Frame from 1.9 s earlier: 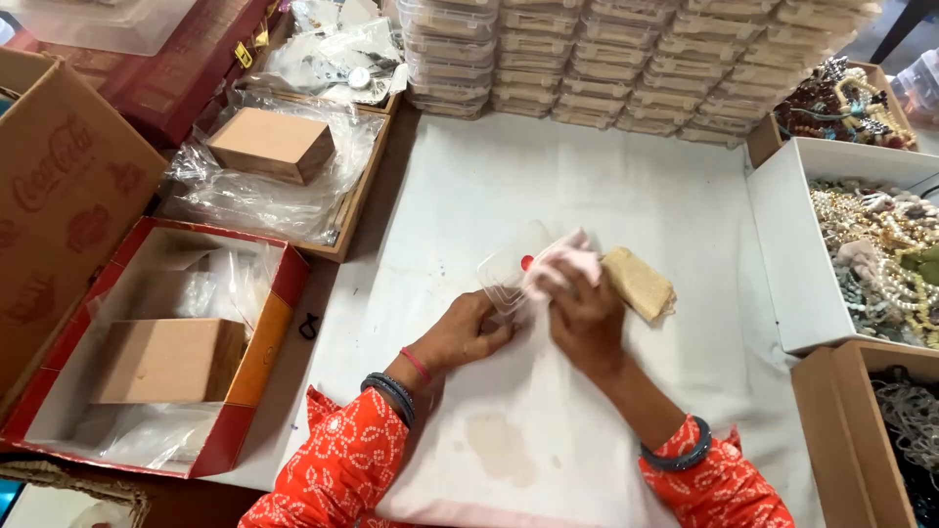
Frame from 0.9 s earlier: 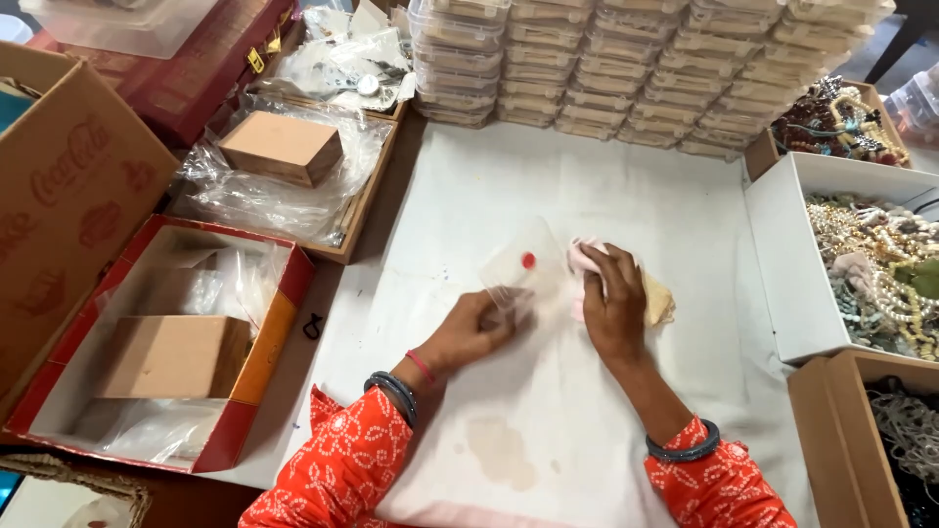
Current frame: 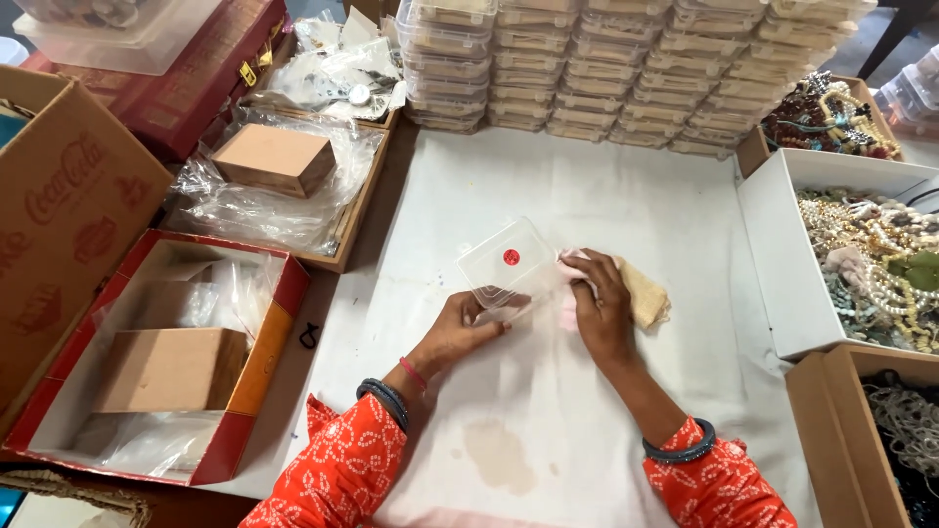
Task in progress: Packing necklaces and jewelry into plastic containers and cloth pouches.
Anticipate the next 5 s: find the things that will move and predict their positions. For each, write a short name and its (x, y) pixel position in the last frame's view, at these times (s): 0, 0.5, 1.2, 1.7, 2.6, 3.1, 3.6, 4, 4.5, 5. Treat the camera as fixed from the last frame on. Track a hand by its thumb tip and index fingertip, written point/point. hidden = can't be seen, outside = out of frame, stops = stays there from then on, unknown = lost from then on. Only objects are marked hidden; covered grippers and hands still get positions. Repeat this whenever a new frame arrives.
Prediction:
clear plastic hinged box with red sticker: (514, 271) (510, 274) (495, 268) (476, 261) (498, 257) (526, 273) (505, 270) (504, 274) (518, 283) (514, 282)
pink wiping cloth: (574, 286) (563, 298) (535, 280) (547, 309) (539, 315) (538, 302) (560, 294) (536, 290) (534, 292) (518, 329)
left hand: (504, 327)/(521, 297) (495, 319)/(515, 295) (472, 278)/(503, 275) (439, 265)/(474, 250) (474, 277)/(497, 266) (463, 271)/(477, 257) (477, 279)/(478, 267) (473, 278)/(487, 271) (500, 296)/(511, 276) (487, 284)/(498, 265)
right hand: (579, 282)/(566, 259) (569, 290)/(562, 267) (545, 309)/(529, 283) (548, 300)/(539, 279) (542, 303)/(532, 276) (534, 328)/(526, 317) (540, 298)/(548, 258) (529, 314)/(529, 282) (528, 313)/(518, 289) (520, 333)/(509, 309)

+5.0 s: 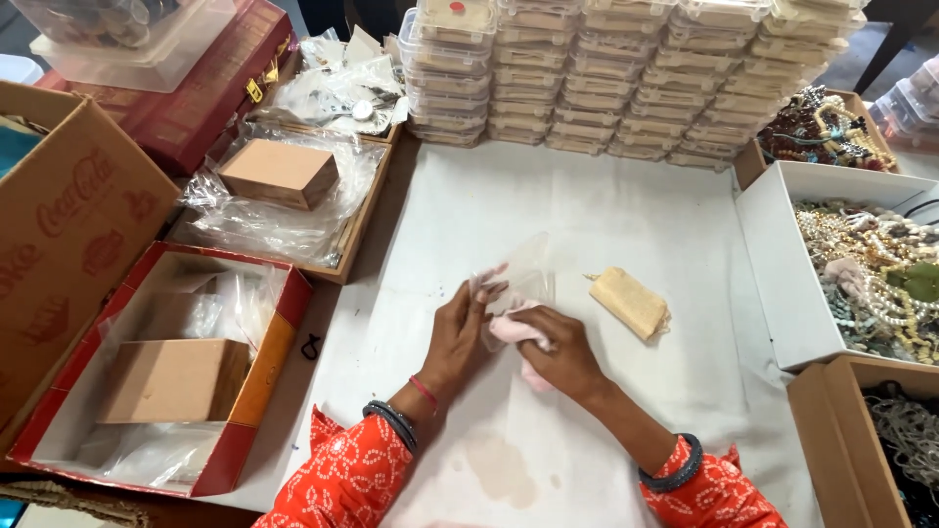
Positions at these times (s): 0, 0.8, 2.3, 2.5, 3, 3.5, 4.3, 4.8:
clear plastic hinged box with red sticker: (515, 290) (536, 338) (536, 330) (533, 316) (532, 306) (532, 302) (562, 291) (536, 303)
pink wiping cloth: (519, 337) (561, 295) (560, 295) (525, 315) (515, 317) (555, 329) (550, 343) (717, 389)
left hand: (487, 293)/(499, 274) (516, 345)/(527, 304) (513, 343)/(525, 297) (512, 346)/(523, 301) (511, 345)/(519, 311) (504, 296)/(514, 284) (535, 299)/(546, 281) (505, 285)/(515, 280)
right hand: (521, 341)/(510, 317) (565, 294)/(562, 261) (560, 308)/(554, 292) (533, 338)/(527, 320) (518, 345)/(505, 327) (551, 332)/(548, 308) (545, 356)/(541, 345) (726, 374)/(731, 342)

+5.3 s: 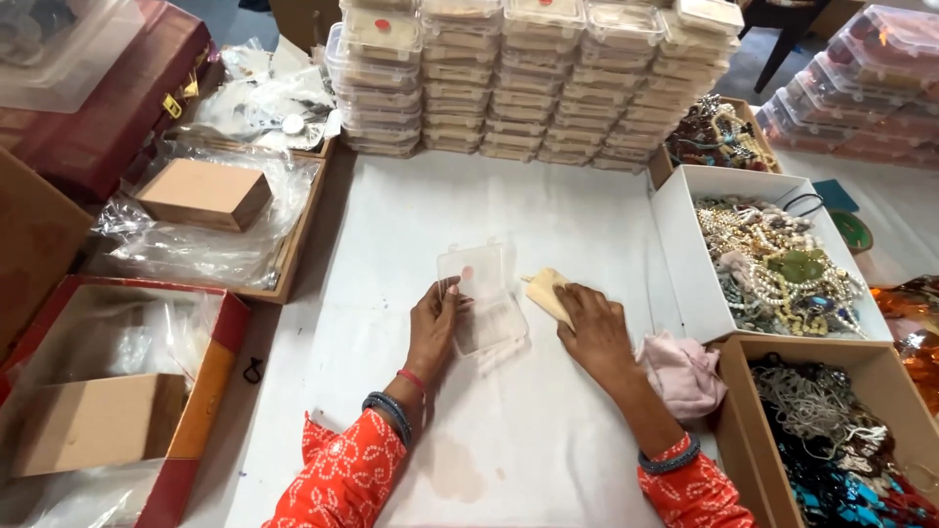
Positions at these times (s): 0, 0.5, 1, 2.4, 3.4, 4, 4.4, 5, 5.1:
beige cloth pouch: (550, 295) (583, 290) (538, 311) (490, 333) (502, 335) stops
left hand: (454, 287)/(460, 280) (462, 293)/(457, 277) (454, 301)/(442, 255) (472, 317)/(463, 316) (498, 352)/(493, 336) stops
right hand: (560, 326)/(557, 288) (609, 293)/(606, 272) (552, 313)/(550, 286) (504, 326)/(504, 302) (512, 329)/(507, 317) (565, 326)/(545, 309) (541, 336)/(537, 324) (536, 334)/(532, 323) (530, 339)/(526, 326)

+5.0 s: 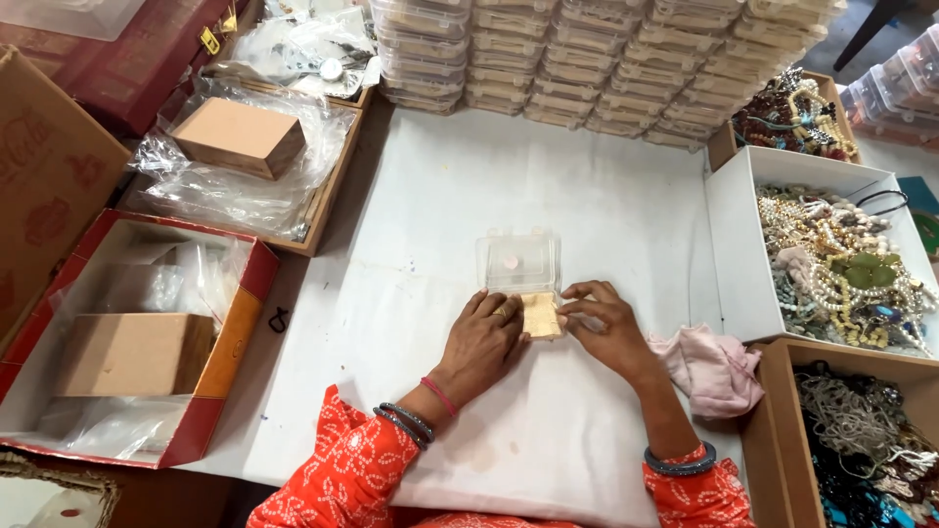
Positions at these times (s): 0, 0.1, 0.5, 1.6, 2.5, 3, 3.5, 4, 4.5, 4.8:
clear plastic hinged box with red sticker: (522, 286) (522, 286) (522, 286) (522, 286) (522, 286) (522, 286) (522, 286) (522, 286) (524, 314) (524, 319)
left hand: (527, 335)/(518, 315) (527, 334)/(518, 315) (475, 300)/(481, 290) (485, 327)/(483, 323) (509, 350)/(499, 313) (510, 353)/(503, 310) (510, 358)/(508, 315) (511, 359)/(508, 320) (483, 344)/(482, 325) (465, 349)/(484, 304)
right hand: (564, 318)/(561, 307) (557, 322)/(554, 309) (551, 319)/(547, 309) (552, 318)/(547, 308) (550, 316)/(550, 302) (547, 317)/(548, 300) (544, 318)/(536, 298) (560, 270)/(565, 240) (564, 311)/(552, 293) (568, 315)/(548, 307)

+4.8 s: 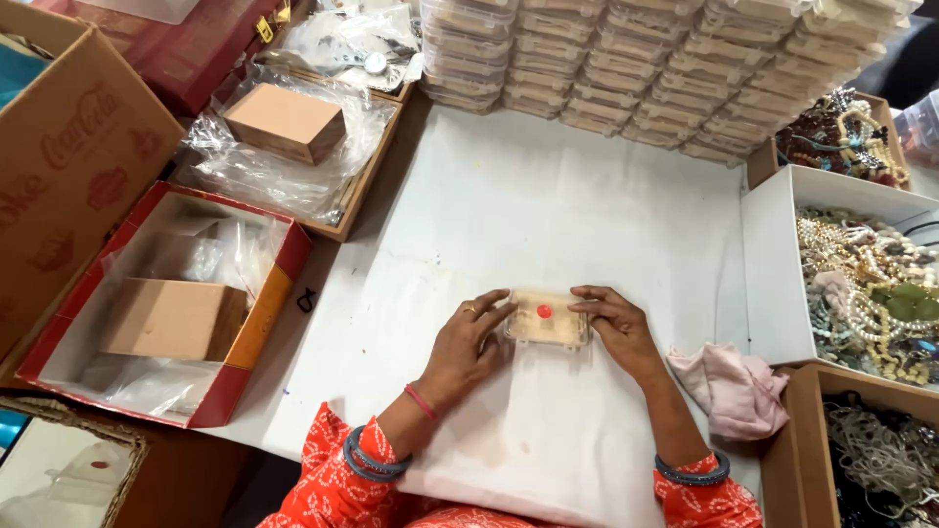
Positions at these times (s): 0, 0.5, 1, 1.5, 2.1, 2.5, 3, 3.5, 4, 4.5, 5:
clear plastic hinged box with red sticker: (547, 318) (549, 322) (573, 312) (575, 308) (577, 308) (577, 306) (572, 305) (565, 291) (554, 292) (548, 285) (551, 285)
beige cloth pouch: (547, 321) (547, 321) (547, 321) (547, 321) (547, 321) (547, 321) (572, 306) (565, 293) (553, 294) (547, 287) (551, 287)
left hand: (487, 341)/(510, 299) (525, 354)/(521, 315) (546, 332)/(545, 303) (550, 331)/(550, 299) (548, 325)/(554, 304) (549, 324)/(554, 301) (541, 324)/(545, 296) (530, 309)/(530, 269) (521, 287)/(513, 264) (515, 280)/(504, 260) (516, 280)/(507, 260)
right hand: (592, 319)/(573, 309) (591, 319)/(577, 302) (600, 308)/(602, 291) (600, 308)/(602, 289) (603, 308)/(605, 288) (602, 305)/(604, 284) (608, 300)/(614, 294) (593, 305)/(607, 278) (590, 306)/(593, 285) (588, 308)/(588, 290) (576, 319)/(597, 289)

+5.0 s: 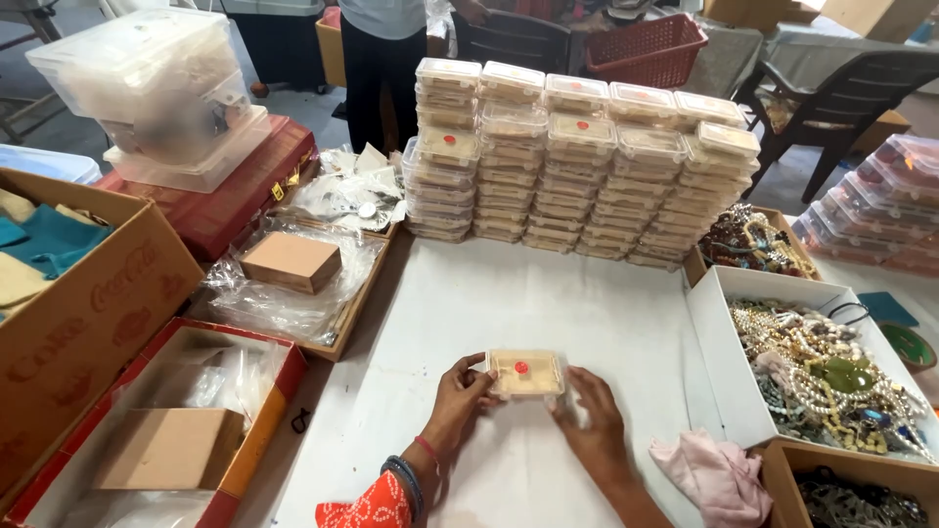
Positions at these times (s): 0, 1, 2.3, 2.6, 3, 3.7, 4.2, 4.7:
clear plastic hinged box with red sticker: (525, 374) (635, 166) (643, 121) stops
pink wiping cloth: (713, 478) (713, 478) (713, 478) (713, 478) (713, 478) (713, 478) (713, 478) (701, 461)
beige cloth pouch: (525, 375) (635, 167) (643, 123) stops
left hand: (494, 373)/(486, 357) (492, 373)/(498, 367) (499, 381)/(508, 379) (498, 389)/(504, 385) (500, 393)/(501, 384) (500, 398)/(502, 392) stops
right hand: (552, 403)/(566, 372) (647, 193)/(652, 179) (621, 225)/(613, 211) (596, 389)/(581, 374) (663, 352)/(651, 309) (616, 180)/(632, 141) (612, 211)/(615, 174) (732, 507)/(707, 454)

